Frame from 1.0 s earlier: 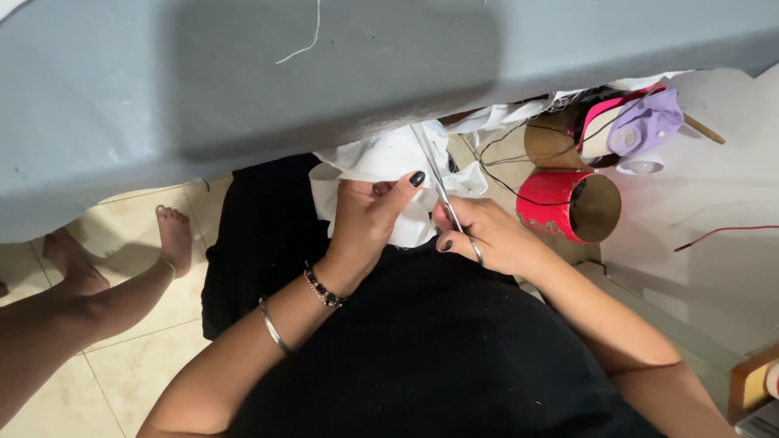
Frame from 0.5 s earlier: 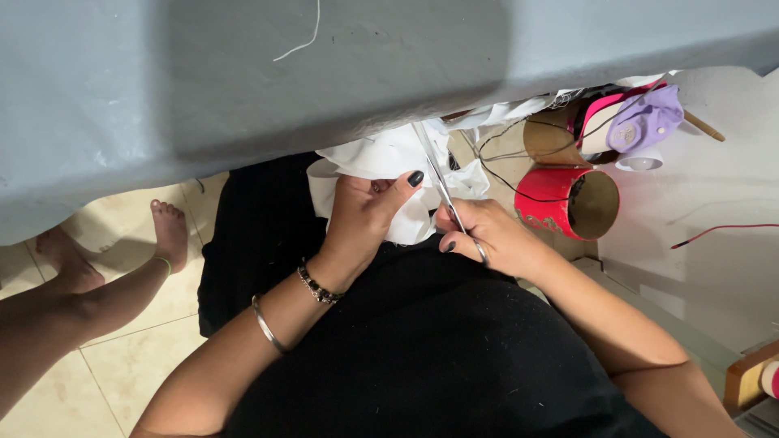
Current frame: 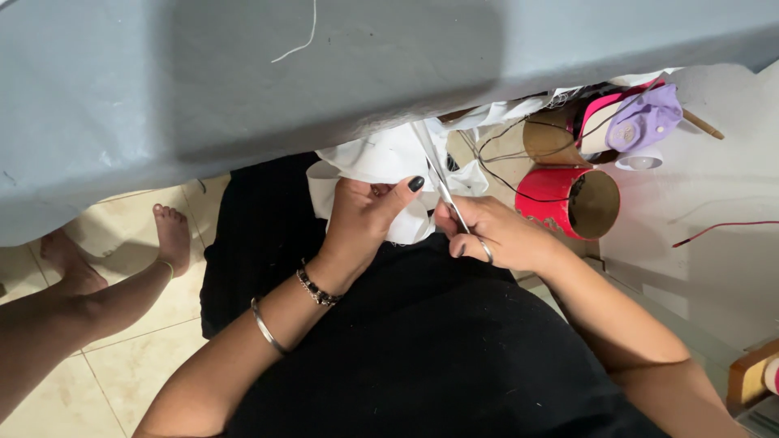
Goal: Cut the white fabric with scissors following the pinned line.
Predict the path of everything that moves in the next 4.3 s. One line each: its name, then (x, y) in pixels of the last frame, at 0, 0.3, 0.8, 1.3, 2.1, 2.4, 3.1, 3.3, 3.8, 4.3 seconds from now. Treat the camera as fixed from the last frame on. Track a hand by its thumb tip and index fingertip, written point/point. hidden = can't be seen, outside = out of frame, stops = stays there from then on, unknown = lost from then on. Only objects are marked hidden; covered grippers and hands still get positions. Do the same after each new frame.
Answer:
silver metal scissors: (447, 195) (440, 194) (440, 196) (439, 197) (440, 196) (441, 197) (420, 215) (420, 214) (427, 215) (432, 216)
pinned white fabric piece: (387, 168) (383, 168) (384, 170) (380, 170) (372, 176) (369, 177) (340, 198) stops
left hand: (422, 178)/(418, 162) (417, 183)/(412, 158) (408, 152)/(382, 120) (407, 158)/(379, 119) (409, 160)/(376, 118) (409, 173)/(378, 133) (388, 222)/(366, 169) (375, 207)/(357, 166) (371, 208)/(357, 176) (374, 212)/(358, 182)
right hand: (443, 249)/(448, 233) (435, 243)/(441, 230) (437, 252)/(444, 237) (440, 252)/(446, 236) (445, 258)/(458, 243) (451, 269)/(466, 249) (439, 304)/(447, 263) (446, 307)/(447, 263) (449, 295)/(454, 261) (455, 296)/(467, 261)

